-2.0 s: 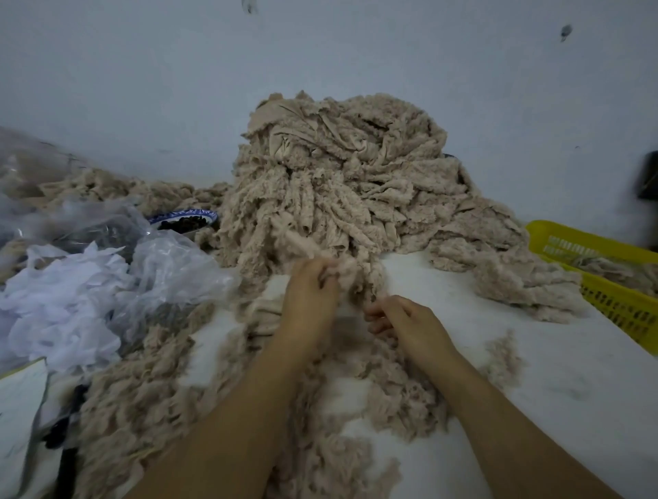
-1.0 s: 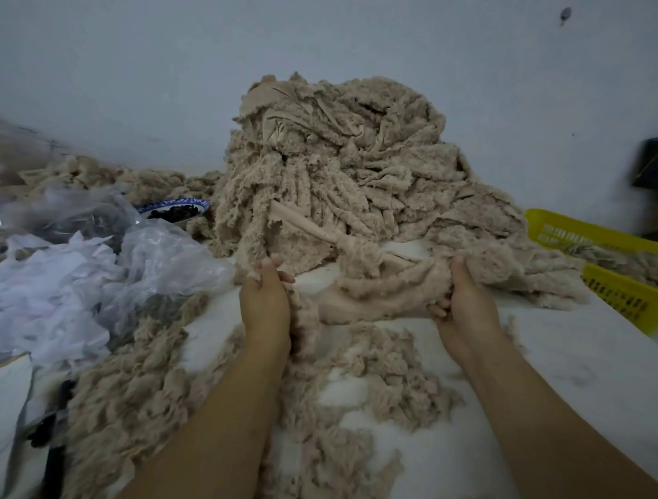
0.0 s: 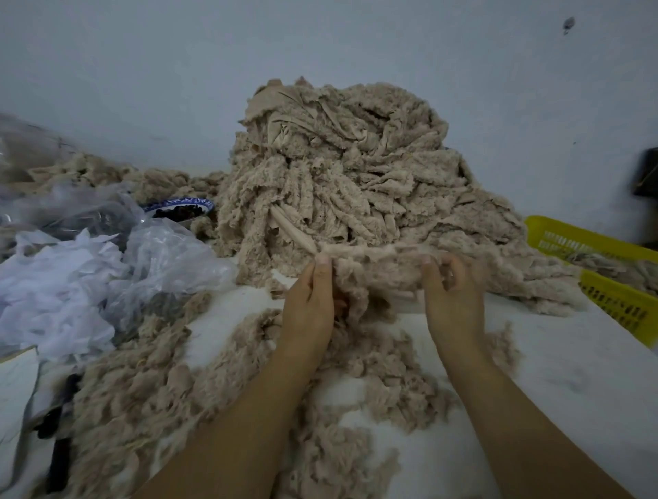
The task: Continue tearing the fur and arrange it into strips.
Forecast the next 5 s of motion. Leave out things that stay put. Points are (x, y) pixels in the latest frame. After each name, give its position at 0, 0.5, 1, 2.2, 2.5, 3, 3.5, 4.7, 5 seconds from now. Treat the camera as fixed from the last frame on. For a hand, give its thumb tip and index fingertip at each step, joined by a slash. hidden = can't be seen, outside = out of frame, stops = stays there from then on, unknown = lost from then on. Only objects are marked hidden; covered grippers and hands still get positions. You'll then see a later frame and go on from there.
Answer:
beige fur piece: (386, 273) (388, 277) (419, 275) (461, 233) stops
beige fur piece: (257, 340) (257, 340) (278, 322) (388, 300) (378, 296) (362, 307) (409, 289) (396, 288) (390, 292)
left hand: (326, 254)/(349, 268) (374, 293)/(367, 268) (318, 303)/(307, 310) (342, 264)/(348, 289) (399, 303)/(392, 289) (334, 271)/(343, 292) (397, 302)/(383, 306) (345, 275)/(352, 293) (385, 291)/(374, 281)
right hand: (421, 252)/(418, 265) (399, 269)/(386, 272) (444, 251)/(427, 255) (449, 271)/(431, 268) (388, 273)/(380, 293) (362, 284)/(369, 319) (429, 256)/(408, 260) (412, 266)/(405, 286) (402, 269)/(390, 271)

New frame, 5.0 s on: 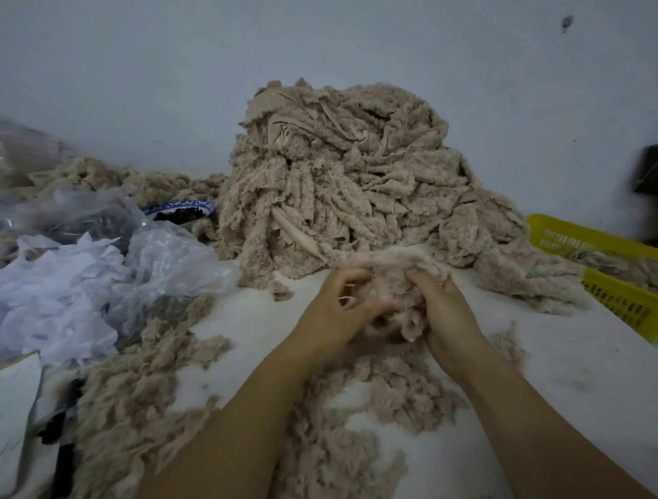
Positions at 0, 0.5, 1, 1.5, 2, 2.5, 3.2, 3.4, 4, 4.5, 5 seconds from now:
beige fur piece: hidden hidden (356, 270) (355, 269) (320, 295) (352, 303) (356, 286) (378, 297) (377, 302) (369, 287) (362, 293)
beige fur strip with smooth flap: hidden hidden hidden hidden hidden hidden (271, 256) (256, 272) (233, 312) stops
left hand: (389, 292)/(378, 281) (376, 285)/(384, 292) (375, 309)/(376, 318) (360, 284)/(370, 307) (305, 261)/(317, 265) (387, 306)/(405, 305) (282, 267)/(281, 266) (273, 274)/(269, 270) (362, 280)/(369, 297) (327, 255)/(344, 274) (349, 270)/(369, 276)
right hand: (405, 269)/(394, 272) (420, 264)/(399, 277) (380, 293)/(381, 288) (374, 291)/(364, 285) (359, 304)/(370, 338) (368, 280)/(359, 287) (417, 268)/(408, 280) (439, 273)/(430, 284) (385, 272)/(373, 269) (403, 267)/(394, 260) (393, 267)/(383, 263)

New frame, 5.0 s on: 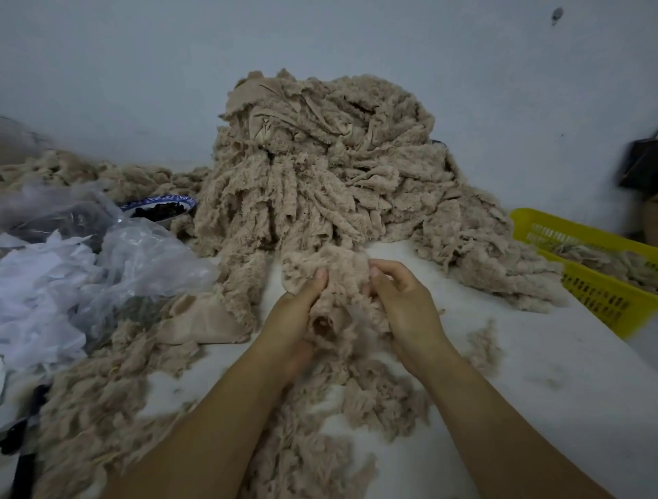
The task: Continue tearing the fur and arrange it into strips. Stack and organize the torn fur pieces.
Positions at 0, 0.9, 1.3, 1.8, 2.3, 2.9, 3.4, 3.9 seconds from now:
beige fur piece: (339, 293) (312, 280) (307, 275) (309, 282) (259, 278) (348, 311) hidden hidden
beige fur piece: hidden hidden hidden hidden hidden (345, 248) (352, 261) (374, 292)
left hand: (326, 270)/(347, 275) (321, 275)/(341, 280) (319, 275)/(333, 271) (325, 282)/(340, 282) (280, 274)/(286, 256) (361, 257)/(366, 311) (344, 268)/(345, 273) (377, 309)/(365, 326)
right hand: (371, 267)/(360, 263) (324, 296)/(327, 304) (343, 301)/(352, 328) (330, 307)/(333, 323) (359, 273)/(373, 312) (348, 286)/(347, 292) (394, 271)/(383, 274) (384, 269)/(381, 291)

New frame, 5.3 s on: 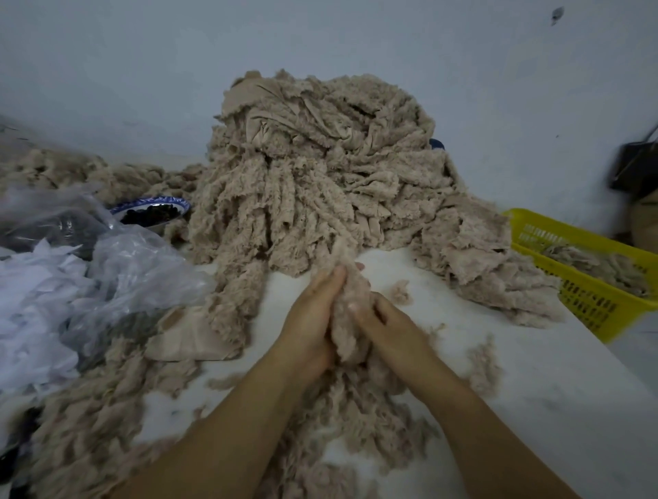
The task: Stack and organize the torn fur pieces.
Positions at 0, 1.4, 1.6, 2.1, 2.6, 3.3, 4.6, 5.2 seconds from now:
beige fur piece: (350, 309) (257, 282) (328, 301) (450, 249) (467, 236) stops
long beige fur strip: hidden (322, 304) (323, 302) (326, 297) (349, 296) (331, 290) (329, 283) (363, 279)
left hand: (345, 267)/(364, 269) (250, 263)/(256, 270) (324, 260)/(350, 280) (318, 282)/(319, 288) (353, 314)/(354, 332) (304, 246)/(314, 248) (281, 242)/(282, 244) (357, 265)/(380, 268)
right hand: (347, 299)/(335, 297) (399, 283)/(385, 283) (343, 296)/(345, 294) (470, 259)/(424, 261) (366, 287)/(344, 299) (365, 319)/(371, 335) (363, 302)/(383, 326) (359, 286)/(344, 289)

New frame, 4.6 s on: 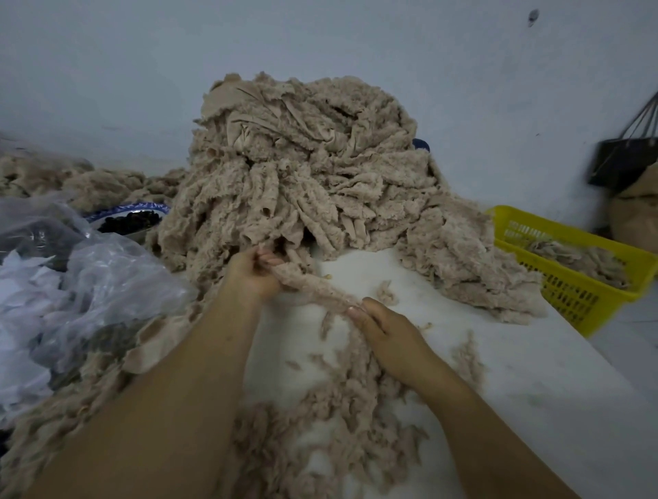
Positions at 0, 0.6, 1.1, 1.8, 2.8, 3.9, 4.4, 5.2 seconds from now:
long beige fur strip: (314, 288) (346, 283) (360, 274) (335, 281) (325, 280) (308, 287) (322, 291) (306, 301)
left hand: (264, 247)/(265, 249) (340, 269)/(364, 272) (291, 236)/(292, 234) (220, 248)/(251, 239) (283, 270)/(295, 269) (274, 260)/(294, 257) (353, 314)/(340, 323) (284, 271)/(297, 284)
right hand: (347, 306)/(368, 330) (341, 291)/(328, 295) (406, 292)/(399, 304) (423, 278)/(411, 289) (390, 277)/(398, 295) (368, 294)/(359, 304) (401, 267)/(394, 291) (323, 317)/(336, 327)

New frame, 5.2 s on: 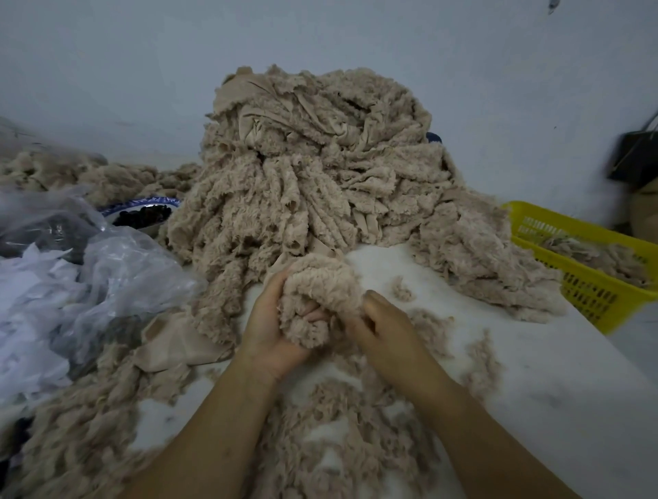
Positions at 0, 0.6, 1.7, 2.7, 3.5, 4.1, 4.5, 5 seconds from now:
long beige fur strip: (319, 295) (316, 291) (352, 298) (333, 293) (336, 299) (327, 293) (336, 296) (301, 284)
left hand: (297, 266)/(311, 279) (298, 275)/(307, 282) (327, 276)/(333, 284) (309, 269)/(322, 268) (337, 278)/(358, 284) (327, 275)/(334, 286) (351, 281)/(358, 273) (311, 282)/(324, 279)
right hand: (336, 312)/(349, 322) (406, 256)/(395, 310) (399, 274)/(377, 270) (404, 265)/(390, 269) (382, 276)/(371, 292) (345, 299)/(349, 297) (386, 270)/(372, 301) (453, 267)/(427, 275)

